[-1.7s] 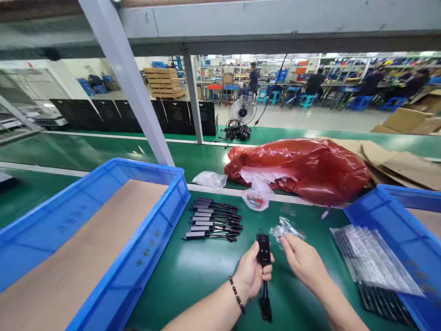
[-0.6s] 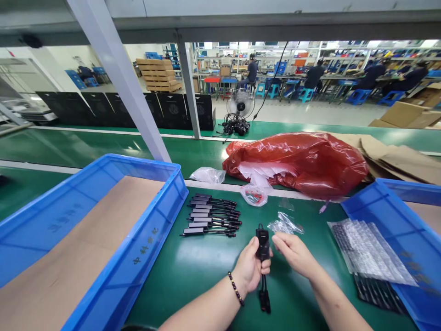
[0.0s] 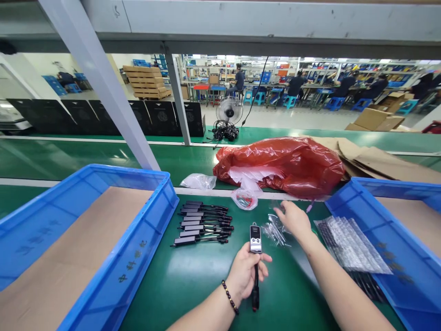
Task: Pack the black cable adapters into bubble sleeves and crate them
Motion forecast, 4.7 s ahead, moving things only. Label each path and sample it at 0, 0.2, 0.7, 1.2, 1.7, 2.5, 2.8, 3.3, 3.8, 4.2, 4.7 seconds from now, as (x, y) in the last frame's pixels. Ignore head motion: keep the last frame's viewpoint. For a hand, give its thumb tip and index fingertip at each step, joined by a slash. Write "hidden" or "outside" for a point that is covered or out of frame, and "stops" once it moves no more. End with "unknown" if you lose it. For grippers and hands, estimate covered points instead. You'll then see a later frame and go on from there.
black cable adapter: (256, 242) (254, 241) (255, 241) (259, 244) (267, 254) (270, 248) (266, 251) (266, 261) (275, 252) (334, 244) (333, 246)
clear bubble sleeve: hidden hidden (278, 190) (280, 222) (274, 225) (276, 240) (271, 258) (272, 270) (280, 258) (330, 240) (331, 242)
green craft knife: hidden hidden hidden (299, 270) (300, 266) (317, 284) (292, 274) (288, 268) (353, 268) (391, 269) (351, 296)
left hand: (263, 254)/(259, 248) (261, 253)/(256, 248) (261, 257)/(261, 245) (264, 258)/(266, 247) (269, 265)/(269, 242) (271, 264)/(271, 252) (268, 269)/(273, 254) (277, 284)/(276, 271) (281, 284)/(278, 267) (285, 286)/(282, 280) (282, 277)/(279, 277)
right hand: (275, 208)/(280, 209) (270, 183)/(270, 181) (292, 185)/(290, 184) (278, 231)/(284, 243) (278, 234)/(285, 251) (279, 248)/(288, 261) (269, 271)/(279, 279) (269, 235)/(277, 250) (281, 250)/(282, 262) (332, 234)/(330, 234) (289, 255)/(298, 254)

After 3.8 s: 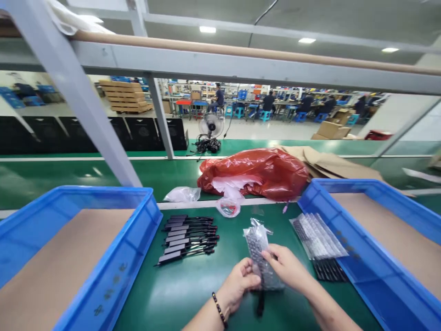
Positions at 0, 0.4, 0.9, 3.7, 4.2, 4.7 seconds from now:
black cable adapter: (258, 253) (308, 240) (306, 241) hidden hidden hidden
clear bubble sleeve: (262, 258) (305, 237) (305, 238) hidden hidden hidden
green craft knife: (318, 256) (348, 252) (320, 281) (299, 260) stops
bunch of bubble-sleeved adapters: (320, 245) (320, 245) (320, 245) (376, 216) (379, 204) (368, 202)
left hand: (263, 281)/(261, 267) (268, 283)/(266, 279) (265, 276)/(264, 277) unknown
right hand: (262, 250)/(265, 262) (306, 231)/(305, 231) (272, 256)/(280, 254) (357, 206)/(365, 186) (361, 192)/(382, 181) (345, 168)/(353, 161)

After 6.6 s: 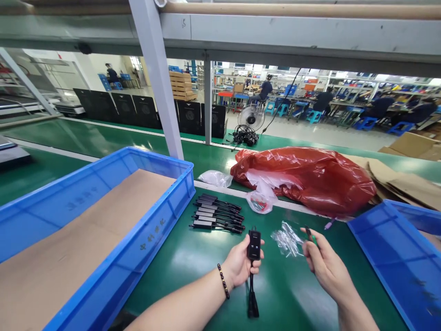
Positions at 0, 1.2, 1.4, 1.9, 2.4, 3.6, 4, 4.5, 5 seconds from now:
green craft knife: (311, 241) hidden hidden hidden hidden (319, 233) (314, 240) (306, 250) (297, 264)
black cable adapter: (254, 247) (255, 247) (255, 246) (255, 247) (255, 247) (254, 239) (255, 237) (259, 239) (260, 240)
clear bubble sleeve: hidden hidden hidden hidden hidden hidden hidden (291, 199) (285, 232)
left hand: (248, 231)/(262, 243) (252, 234)/(259, 242) (252, 236)/(258, 243) (252, 235)/(258, 242) (252, 235)/(258, 242) (261, 254)/(258, 245) (260, 249)/(258, 243) (263, 256)/(266, 242) (264, 256)/(268, 243)
right hand: (305, 244)/(299, 233) (262, 237)/(265, 250) (263, 236)/(267, 249) (264, 236)/(267, 249) (264, 236)/(267, 249) (283, 209)/(284, 209) (262, 189)/(268, 190) (294, 216)/(291, 223) (282, 241)/(290, 255)

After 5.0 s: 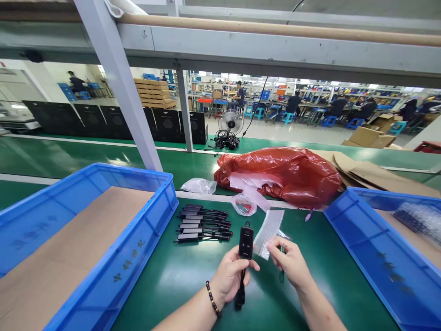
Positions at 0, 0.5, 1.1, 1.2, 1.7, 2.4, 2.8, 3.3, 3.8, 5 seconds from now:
green craft knife: (282, 262) (283, 263) (283, 264) (285, 266) (288, 277) (290, 278) (276, 269) hidden hidden (420, 279)
black cable adapter: (246, 245) (252, 253) (259, 263) (258, 260) (259, 256) (260, 258) (253, 261) (250, 259) (277, 311) (357, 253)
clear bubble sleeve: (269, 233) (273, 243) (269, 233) (265, 229) (269, 239) (266, 246) (254, 265) (250, 261) (284, 318) (355, 249)
left hand: (251, 261)/(254, 247) (254, 270)/(261, 261) (260, 275)/(258, 246) (259, 271)/(253, 241) (258, 268)/(258, 251) (262, 273)/(263, 261) (262, 278)/(263, 266) (263, 277)/(262, 264) (268, 293)/(264, 289) (264, 270)/(263, 271)
right hand: (267, 242)/(276, 255) (290, 238)/(280, 229) (271, 237)/(278, 250) (268, 242)/(275, 256) (266, 257)/(273, 271) (268, 256)/(278, 271) (256, 267)/(260, 278) (254, 258)/(261, 272) (282, 311)/(292, 323) (360, 243)/(358, 245)

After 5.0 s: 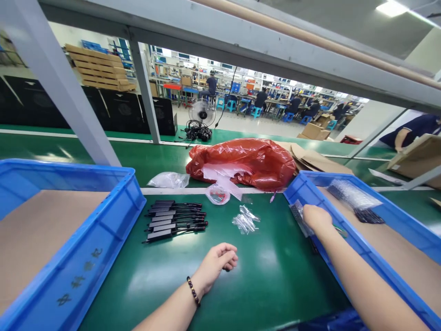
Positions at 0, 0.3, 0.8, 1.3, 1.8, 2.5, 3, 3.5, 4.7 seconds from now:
green craft knife: (338, 231) (292, 229) (214, 225) (212, 226) (242, 255) hidden hidden hidden (251, 240)
black cable adapter: (161, 234) (161, 234) (161, 234) (159, 242) (210, 230) (217, 242) (218, 242) (215, 241) (230, 243)
left hand: (235, 251)/(235, 253) (239, 260)/(237, 265) (241, 285)/(239, 291) (243, 273)/(239, 283) (215, 234)/(216, 232) (212, 233)/(220, 242) (214, 235)/(221, 241) (215, 235)/(218, 241) (231, 259)/(233, 246)
right hand: (305, 213)/(304, 215) (271, 200)/(272, 201) (188, 234)/(188, 235) (186, 236)/(185, 239) (224, 248)/(231, 256) (228, 231)/(230, 238) (226, 230)/(231, 240) (236, 223)/(243, 234) (244, 213)/(250, 226)

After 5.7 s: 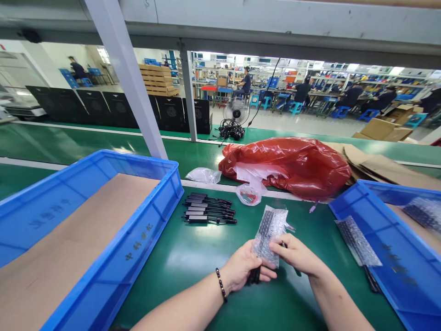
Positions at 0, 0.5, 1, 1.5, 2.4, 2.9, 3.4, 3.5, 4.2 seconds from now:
green craft knife: (295, 267) (341, 268) (380, 270) (415, 271) (258, 222) (276, 262) (275, 244) hidden hidden
black cable adapter: (265, 246) (258, 245) (348, 246) (353, 244) (345, 244) stops
clear bubble sleeve: (269, 235) (260, 247) (347, 242) (352, 241) (346, 243) stops
black cable adapter: (198, 218) (198, 218) (198, 218) (198, 218) (211, 219) (248, 232) (247, 241) (249, 244) (251, 246)
left hand: (267, 260)/(265, 245) (267, 258)/(268, 251) (275, 279)/(273, 272) (275, 277)/(272, 272) (277, 290)/(272, 297) (249, 233)/(245, 235) (238, 228)/(254, 235) (241, 230)/(256, 239) (245, 232)/(254, 242)
right hand: (268, 243)/(275, 257) (258, 248)/(260, 258) (339, 234)/(340, 241) (351, 232)/(355, 236) (227, 223)/(228, 227) (256, 250)/(263, 262) (264, 245)/(266, 243) (269, 236)/(269, 243) (260, 234)/(263, 246)

